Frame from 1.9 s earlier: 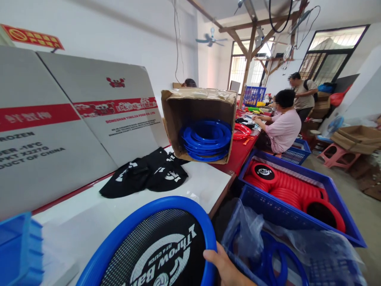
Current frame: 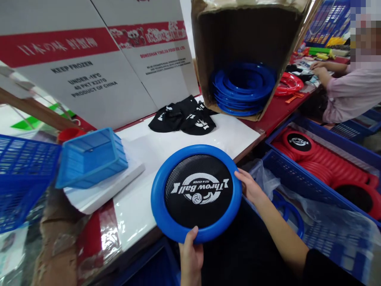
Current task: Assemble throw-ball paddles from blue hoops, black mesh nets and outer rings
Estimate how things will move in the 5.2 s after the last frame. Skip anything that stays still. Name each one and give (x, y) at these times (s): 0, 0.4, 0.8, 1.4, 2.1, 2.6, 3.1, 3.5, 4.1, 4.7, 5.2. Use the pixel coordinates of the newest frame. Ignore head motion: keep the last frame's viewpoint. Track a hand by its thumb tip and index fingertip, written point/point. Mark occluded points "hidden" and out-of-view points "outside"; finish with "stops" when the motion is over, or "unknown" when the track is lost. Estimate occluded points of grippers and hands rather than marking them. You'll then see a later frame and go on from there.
blue throw-ball paddle with black mesh net: (198, 191) (199, 196) (200, 195) (190, 233) (193, 244) (209, 196) (210, 204) (213, 204) (213, 204) (215, 204) (212, 203)
right hand: (232, 172)/(229, 169) (230, 165)/(229, 168) (219, 166)/(218, 155) (230, 227)/(220, 229) (229, 238)/(210, 243) (227, 167)/(224, 153) (224, 170)/(221, 156) (218, 181)/(216, 170) (221, 174)/(217, 166) (218, 166)/(210, 157) (218, 163)/(210, 153)

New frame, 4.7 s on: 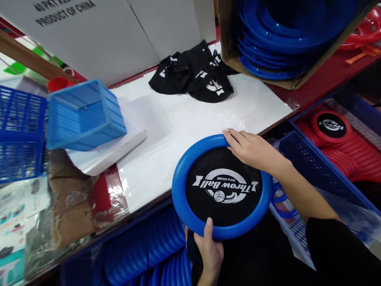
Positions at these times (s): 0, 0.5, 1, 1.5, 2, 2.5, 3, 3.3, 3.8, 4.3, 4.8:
blue throw-ball paddle with black mesh net: (222, 186) (219, 184) (209, 216) (208, 222) (215, 226) (204, 244) (206, 231) (205, 237) (198, 241) (208, 209) (214, 221)
left hand: (207, 214)/(198, 207) (191, 208)/(191, 203) (193, 233)/(188, 217) (204, 247)/(203, 219) (214, 245)/(213, 221) outside/(158, 261) (203, 258)/(200, 236) (199, 270)/(194, 233) (195, 265)/(190, 243) (197, 236)/(189, 209) (206, 249)/(201, 219)
right hand: (231, 146)/(222, 133) (231, 143)/(223, 128) (240, 223)/(215, 198) (227, 238)/(214, 210) (233, 236)/(230, 213) (255, 221)/(239, 210) (236, 239)/(219, 216) (227, 246)/(214, 224) (221, 256)/(206, 232) (235, 206)/(225, 198) (240, 226)/(228, 206)

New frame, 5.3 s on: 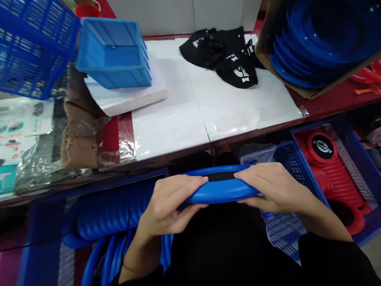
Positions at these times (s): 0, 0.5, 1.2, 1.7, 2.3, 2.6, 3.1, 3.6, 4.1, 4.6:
blue throw-ball paddle with black mesh net: (219, 184) (214, 182) (225, 184) (224, 182) (219, 170) (218, 171) (211, 168) (218, 180) (213, 179) (207, 175)
left hand: (206, 202)/(208, 182) (175, 197)/(178, 171) (202, 199)/(207, 178) (216, 202)/(220, 183) (197, 182)/(202, 164) (205, 188)/(208, 166) (194, 177)/(195, 162) (222, 201)/(225, 178) (217, 198)/(221, 178) (202, 191)/(202, 174)
right hand: (239, 199)/(232, 179) (252, 184)/(245, 169) (250, 196)/(245, 174) (243, 199)/(240, 181) (240, 180)/(237, 156) (241, 181)/(238, 154) (231, 177)/(229, 157) (231, 199)/(226, 178) (223, 195)/(219, 177) (227, 192)/(224, 164)

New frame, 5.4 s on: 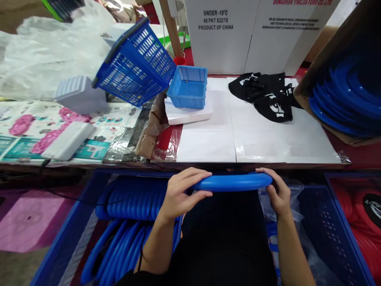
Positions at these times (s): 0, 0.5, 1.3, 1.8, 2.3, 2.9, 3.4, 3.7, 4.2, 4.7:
blue throw-ball paddle with black mesh net: (231, 182) (229, 168) (240, 192) (242, 190) (212, 189) (158, 207) (138, 212) (137, 208) (142, 206) (143, 204)
left hand: (213, 189)/(212, 172) (182, 170)/(187, 158) (220, 204)/(222, 185) (221, 204)/(228, 185) (177, 176)/(183, 174) (136, 232)/(129, 210) (133, 232)/(136, 210) (130, 231)/(130, 207) (134, 224)/(132, 204) (141, 227)/(139, 208)
right hand: (267, 182)/(263, 168) (275, 184)/(278, 169) (270, 205)/(273, 185) (274, 198)/(273, 179) (261, 183)/(263, 172) (195, 192)/(194, 176) (153, 218)/(148, 204) (158, 216)/(154, 197) (160, 210)/(157, 197) (148, 218)/(147, 206)

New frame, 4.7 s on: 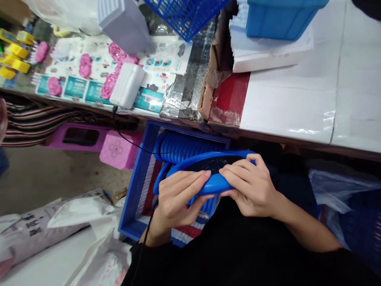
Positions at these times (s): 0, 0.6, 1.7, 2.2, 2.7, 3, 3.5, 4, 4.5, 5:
blue throw-ball paddle with black mesh net: (213, 171) (209, 177) (161, 178) (151, 178) stops
left hand: (212, 191)/(213, 175) (203, 194)/(205, 178) unknown
right hand: (223, 188)/(219, 174) (224, 189)/(218, 178) (218, 184)/(217, 183) (222, 176)/(222, 173) (222, 175)/(222, 172) stops

